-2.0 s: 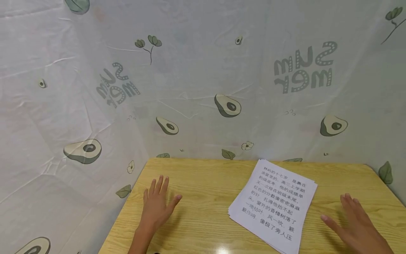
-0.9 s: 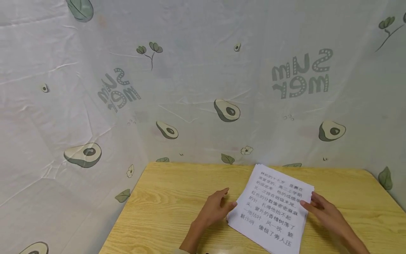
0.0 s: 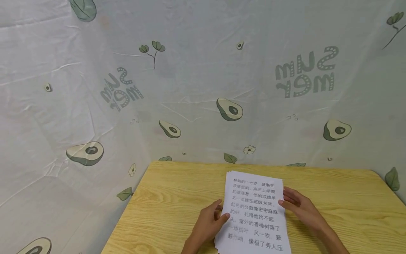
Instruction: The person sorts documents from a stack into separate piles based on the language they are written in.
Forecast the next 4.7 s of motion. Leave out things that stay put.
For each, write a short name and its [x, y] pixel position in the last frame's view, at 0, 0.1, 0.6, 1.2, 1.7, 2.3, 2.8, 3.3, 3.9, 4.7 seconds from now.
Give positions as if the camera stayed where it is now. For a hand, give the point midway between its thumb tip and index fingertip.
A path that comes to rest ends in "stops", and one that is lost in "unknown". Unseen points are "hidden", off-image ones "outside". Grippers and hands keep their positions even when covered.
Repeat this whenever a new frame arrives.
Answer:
sheet with Chinese text: [256, 212] [253, 213] [251, 214] [249, 210] [249, 207] [248, 208] [248, 208] [248, 209] [248, 207] [247, 200]
left hand: [230, 207] [228, 208] [224, 201] [228, 197] [224, 196] [225, 198] [225, 200] [227, 199] [226, 200] [222, 195]
right hand: [285, 193] [283, 194] [286, 206] [278, 206] [281, 205] [278, 208] [278, 208] [277, 210] [279, 208] [280, 205]

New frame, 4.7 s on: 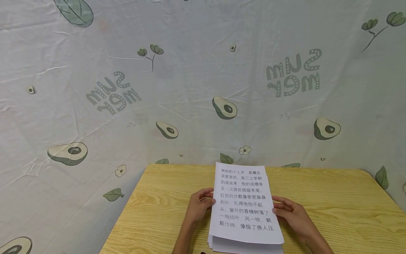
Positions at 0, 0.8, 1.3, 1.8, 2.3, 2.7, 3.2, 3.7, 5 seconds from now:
sheet with Chinese text: [244, 199] [230, 199] [215, 201] [204, 202] [194, 202] [188, 203] [185, 204] [184, 207] [184, 209]
left hand: [219, 195] [206, 193] [194, 196] [183, 197] [173, 197] [167, 198] [165, 199] [164, 199] [212, 195]
right hand: [276, 203] [264, 202] [248, 203] [235, 203] [224, 203] [216, 204] [213, 206] [214, 205] [271, 202]

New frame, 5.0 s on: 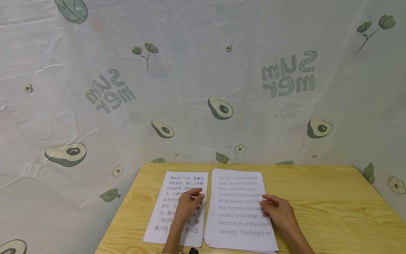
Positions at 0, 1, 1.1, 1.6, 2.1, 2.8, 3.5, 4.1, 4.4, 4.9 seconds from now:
sheet with English text: [241, 207] [241, 208] [240, 208] [241, 208] [241, 207] [240, 203] [241, 201] [248, 202] [257, 204] [275, 206]
left hand: [207, 193] [217, 197] [217, 197] [218, 196] [221, 196] [216, 195] [216, 193] [222, 194] [231, 194] [248, 195]
right hand: [265, 200] [267, 205] [268, 206] [268, 205] [266, 204] [270, 202] [271, 200] [278, 201] [289, 202] [308, 205]

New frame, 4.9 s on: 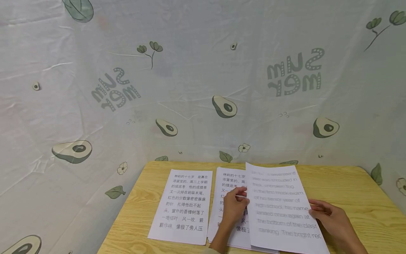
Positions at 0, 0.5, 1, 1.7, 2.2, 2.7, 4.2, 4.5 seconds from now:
sheet with English text: [279, 205] [294, 206] [305, 210] [308, 211] [306, 212] stops
left hand: [252, 194] [266, 195] [277, 199] [280, 200] [276, 195] [251, 191] [220, 196] [221, 197]
right hand: [313, 204] [329, 210] [340, 212] [344, 217] [346, 216] [307, 202] [272, 205] [272, 205]

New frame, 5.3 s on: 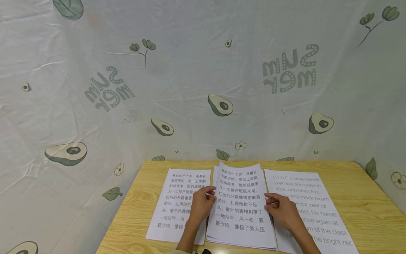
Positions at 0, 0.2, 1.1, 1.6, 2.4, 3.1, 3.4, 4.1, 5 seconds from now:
sheet with Chinese text: [240, 202] [240, 202] [241, 203] [241, 197] [240, 197] [221, 194] [209, 195] [188, 197] [182, 200]
left hand: [220, 193] [218, 193] [219, 195] [218, 192] [217, 190] [198, 189] [187, 190] [167, 192] [162, 194]
right hand: [269, 201] [270, 201] [270, 201] [272, 198] [271, 196] [252, 194] [240, 196] [217, 197] [210, 199]

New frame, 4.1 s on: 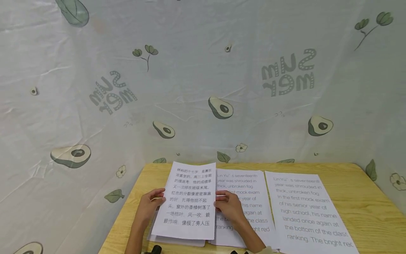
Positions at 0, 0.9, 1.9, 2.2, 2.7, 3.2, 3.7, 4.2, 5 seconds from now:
sheet with Chinese text: [190, 198] [183, 201] [183, 205] stops
sheet with English text: [242, 207] [242, 207] [242, 207] [242, 207] [242, 207] [242, 206] [241, 206] [241, 204] [242, 198]
left hand: [169, 194] [163, 196] [200, 190] [212, 192] [218, 194] [218, 196] [219, 197] [221, 195] [218, 192]
right hand: [218, 198] [211, 200] [242, 197] [259, 198] [273, 202] [271, 205] [270, 205] [268, 203] [273, 199]

